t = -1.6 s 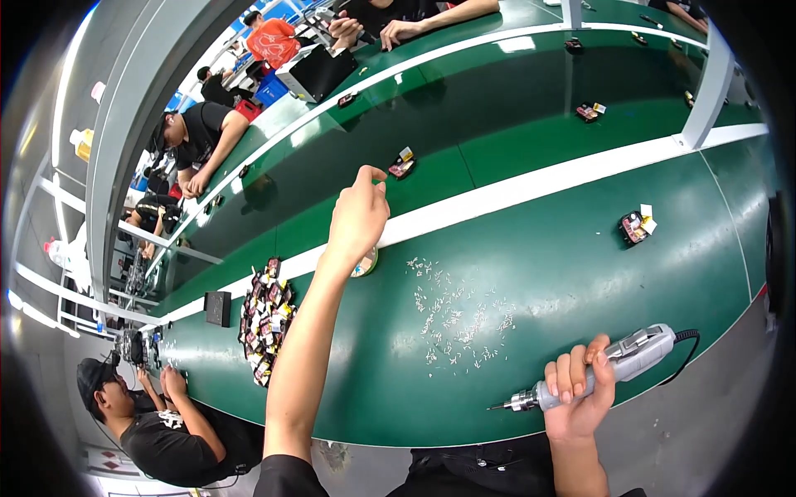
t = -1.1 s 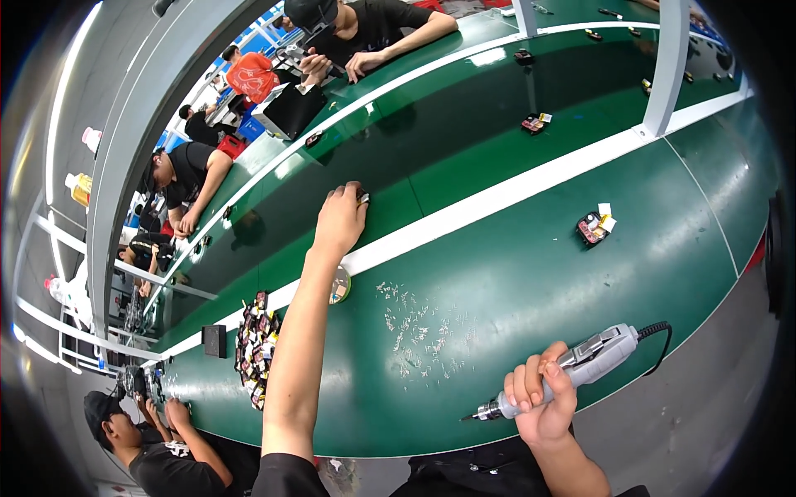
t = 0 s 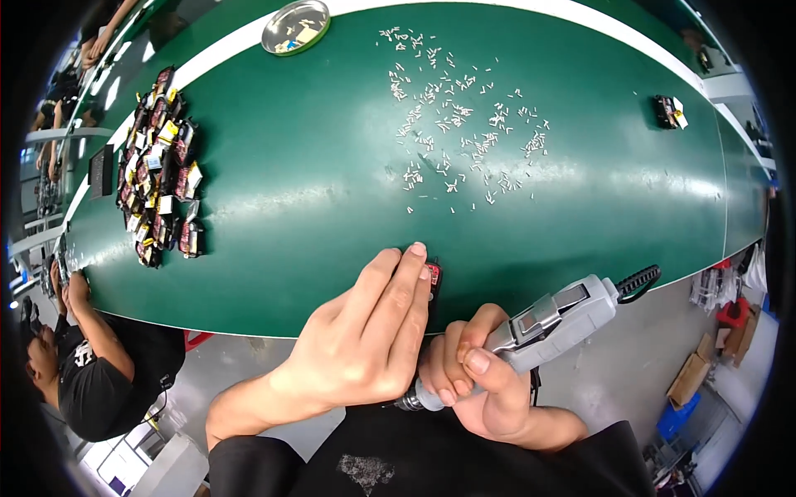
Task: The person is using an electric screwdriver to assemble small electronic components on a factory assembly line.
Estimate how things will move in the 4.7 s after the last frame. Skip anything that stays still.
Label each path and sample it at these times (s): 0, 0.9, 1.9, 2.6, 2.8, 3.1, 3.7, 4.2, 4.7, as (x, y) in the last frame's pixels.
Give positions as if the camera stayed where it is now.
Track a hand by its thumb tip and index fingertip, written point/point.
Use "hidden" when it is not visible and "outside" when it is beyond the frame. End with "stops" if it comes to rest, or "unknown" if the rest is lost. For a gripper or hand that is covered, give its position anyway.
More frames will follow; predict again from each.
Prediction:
grey electric screwdriver: (510, 345) (613, 309) (567, 296) (650, 283) (633, 278) (625, 273) (629, 271) (633, 278) (656, 314)
small black component with red label: (427, 280) (452, 300) (452, 301) (113, 189) hidden hidden hidden hidden hidden
tiny silver screw: hidden hidden hidden hidden hidden hidden hidden (390, 211) (471, 320)
left hand: (398, 293)/(413, 265) (418, 322)/(433, 291) (412, 329)/(434, 292) (145, 207)/(133, 168) (147, 175)/(131, 143) (318, 137)/(327, 99) (359, 59)/(368, 41) (377, 211)/(376, 210) (458, 310)/(470, 325)
right hand: (472, 352)/(477, 347) (722, 321)/(666, 304) (620, 325)/(582, 281) (676, 291)/(647, 280) (653, 269)/(628, 272) (643, 265)/(618, 270) (637, 270)/(616, 274) (658, 261)/(637, 271) (736, 290)/(715, 299)

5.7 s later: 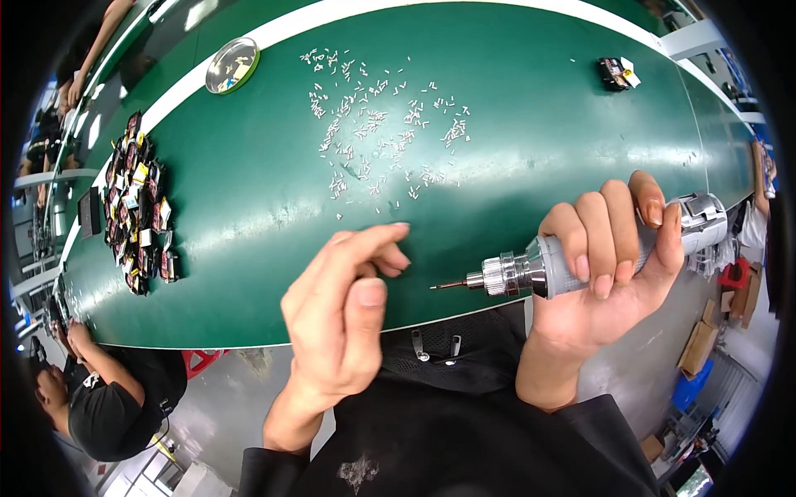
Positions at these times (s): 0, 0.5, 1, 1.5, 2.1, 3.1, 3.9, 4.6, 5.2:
grey electric screwdriver: (603, 251) (557, 246) (560, 246) (556, 259) (535, 276) (467, 336) (530, 282) (475, 304) (588, 294)
small black component with red label: outside outside outside outside (287, 266) (398, 294) (402, 301) (411, 300) (282, 295)
tiny silver screw: (434, 287) (404, 312) hidden hidden (386, 344) hidden hidden hidden hidden
left hand: (378, 266)/(389, 234) (304, 0)/outside outside outside (300, 292)/(303, 241) (380, 320)/(382, 288) (369, 327)/(381, 291) (377, 330)/(385, 294) (292, 306)/(293, 266)
right hand: (679, 208)/(655, 221) (564, 227)/(548, 239) (548, 236)/(536, 243) (543, 245)/(538, 253) (547, 255)/(530, 268) (416, 336)/(420, 338) (664, 272)/(578, 267) (500, 324)/(490, 273) (602, 344)/(574, 309)

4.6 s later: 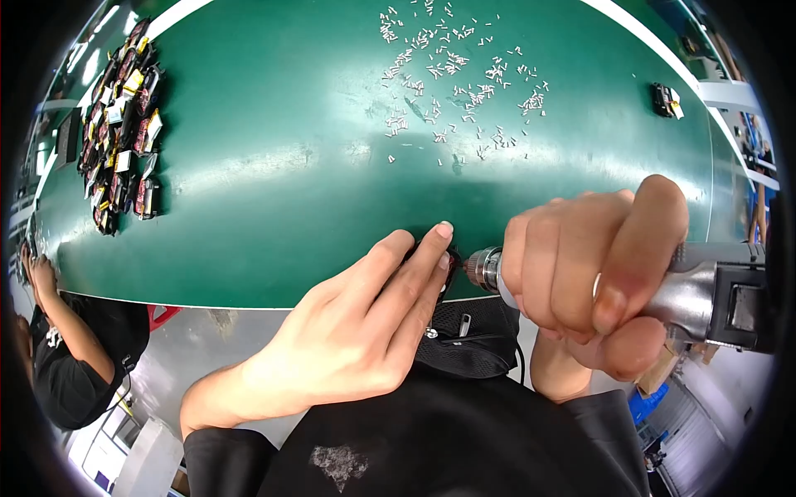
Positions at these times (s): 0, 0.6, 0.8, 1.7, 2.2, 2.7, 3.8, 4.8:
grey electric screwdriver: (616, 283) (665, 289) (649, 257) (613, 244) (614, 235) (611, 247) (613, 247) (603, 262)
small black component with red label: (443, 271) (332, 233) (77, 148) hidden hidden hidden hidden hidden
tiny silver screw: hidden hidden hidden hidden hidden (337, 38) (355, 55) (334, 309)
left hand: (397, 301)/(417, 261) (296, 263)/(314, 211) (105, 173)/(91, 133) outside outside (307, 55)/(323, 32) (335, 65)/(341, 57) (321, 306)/(315, 297)
right hand: (664, 305)/(620, 253) (674, 336)/(644, 302) (656, 276)/(627, 262) (624, 242)/(600, 250) (623, 233)/(598, 242) (605, 238)/(591, 253) (622, 238)/(603, 248) (637, 234)/(617, 248)

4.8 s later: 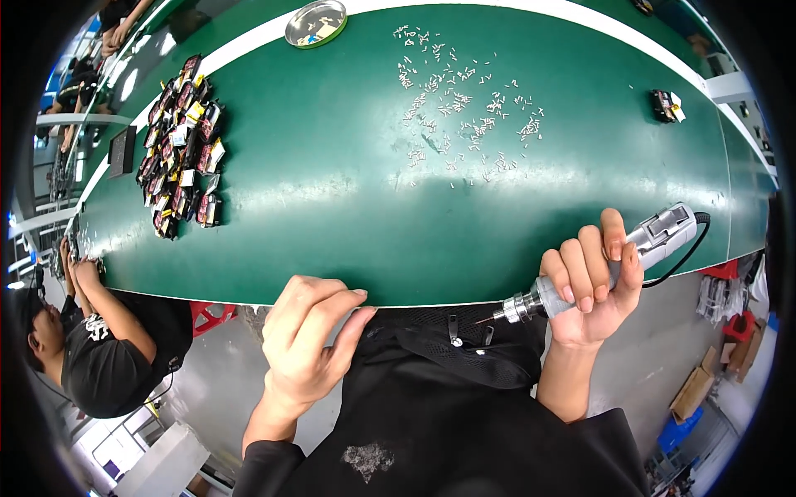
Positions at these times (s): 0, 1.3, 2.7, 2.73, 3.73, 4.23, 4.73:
grey electric screwdriver: (603, 268) (613, 272) (638, 286) (638, 283) (610, 248) (606, 259) (608, 247)
small black component with red label: outside outside outside outside outside outside (403, 211)
tiny silver screw: (372, 306) (433, 247) (491, 298) (493, 296) (464, 287) stops
left hand: (362, 304)/(356, 293) (414, 245)/(416, 244) (483, 293)/(480, 294) (484, 295)/(481, 295) outside outside (358, 251)/(396, 196)
right hand: (634, 241)/(616, 255) (648, 246)/(628, 261) (708, 258)/(686, 270) (706, 257)/(685, 269) (620, 236)/(603, 241) (602, 240)/(594, 244) (613, 224)/(602, 234)

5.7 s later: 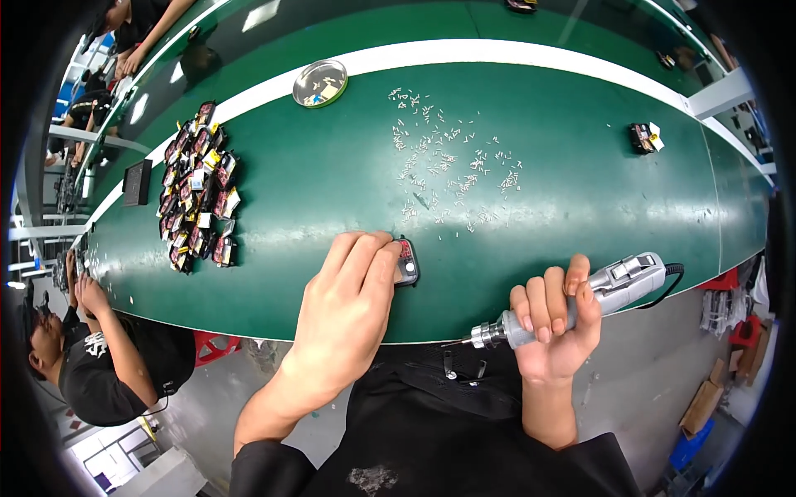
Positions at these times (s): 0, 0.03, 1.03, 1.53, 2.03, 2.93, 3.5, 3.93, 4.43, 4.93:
grey electric screwdriver: (572, 304) (569, 306) (520, 348) (607, 327) (583, 293) (580, 306) (603, 290) (595, 292) (599, 290) (603, 291)
small black component with red label: (403, 262) (402, 263) (465, 310) (464, 315) (465, 315) (464, 310) (165, 187) hidden hidden hidden
left hand: (385, 278)/(392, 247) (387, 279)/(394, 248) (437, 340)/(450, 303) (430, 344)/(449, 304) (431, 337)/(452, 305) (436, 340)/(450, 307) (194, 215)/(177, 182) (369, 133)/(373, 103) (384, 106)/(382, 98) (388, 213)/(388, 213)
right hand: (590, 282)/(577, 291) (586, 286)/(573, 295) (482, 346)/(483, 350) (675, 337)/(626, 325) (666, 287)/(607, 281) (556, 361)/(560, 317) (608, 290)/(588, 290) (601, 287)/(583, 295) (595, 291)/(584, 298) (610, 282)/(595, 292)

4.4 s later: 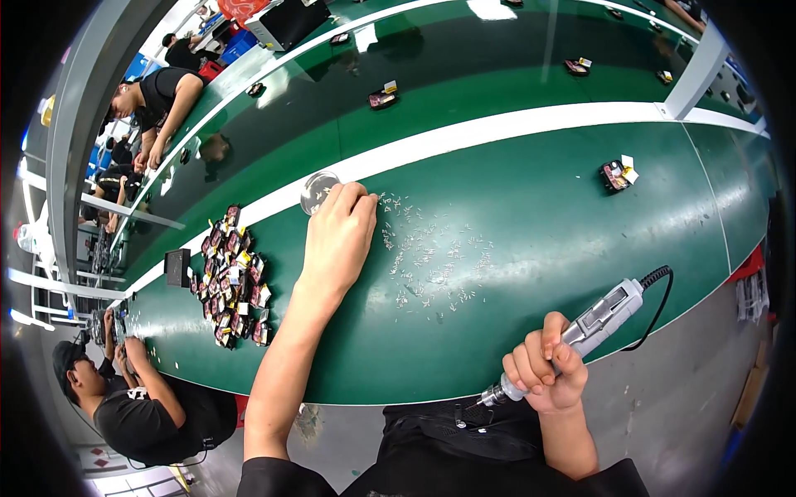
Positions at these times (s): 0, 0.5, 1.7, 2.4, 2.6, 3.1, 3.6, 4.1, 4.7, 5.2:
grey electric screwdriver: (567, 343) (570, 344) (570, 366) (560, 339) (541, 348) (545, 342) (551, 347) (537, 353) (536, 354) (506, 402)
small black component with red label: (382, 97) (382, 97) (382, 97) (382, 97) (382, 97) (321, 122) (337, 193) (376, 347) (375, 347) (438, 368)
tiny silver screw: hidden (401, 300) (463, 388) (445, 381) (429, 395) (431, 400) (432, 403) (434, 407) (435, 405) hidden
left hand: (374, 207)/(371, 201) (384, 301)/(384, 301) (457, 382)/(456, 392) (332, 270)/(339, 298) (313, 176)/(311, 190) (329, 129)/(314, 115) (337, 217)/(344, 174) (376, 368)/(395, 339) (369, 358)/(376, 334) (424, 379)/(430, 358)
right hand: (561, 345)/(554, 352) (575, 336)/(564, 346) (633, 332)/(608, 347) (583, 309)/(566, 321) (554, 331)/(540, 336) (538, 339)/(533, 341) (543, 343)/(537, 347) (550, 336)/(538, 344) (551, 335)/(542, 342) (490, 398)/(493, 399)

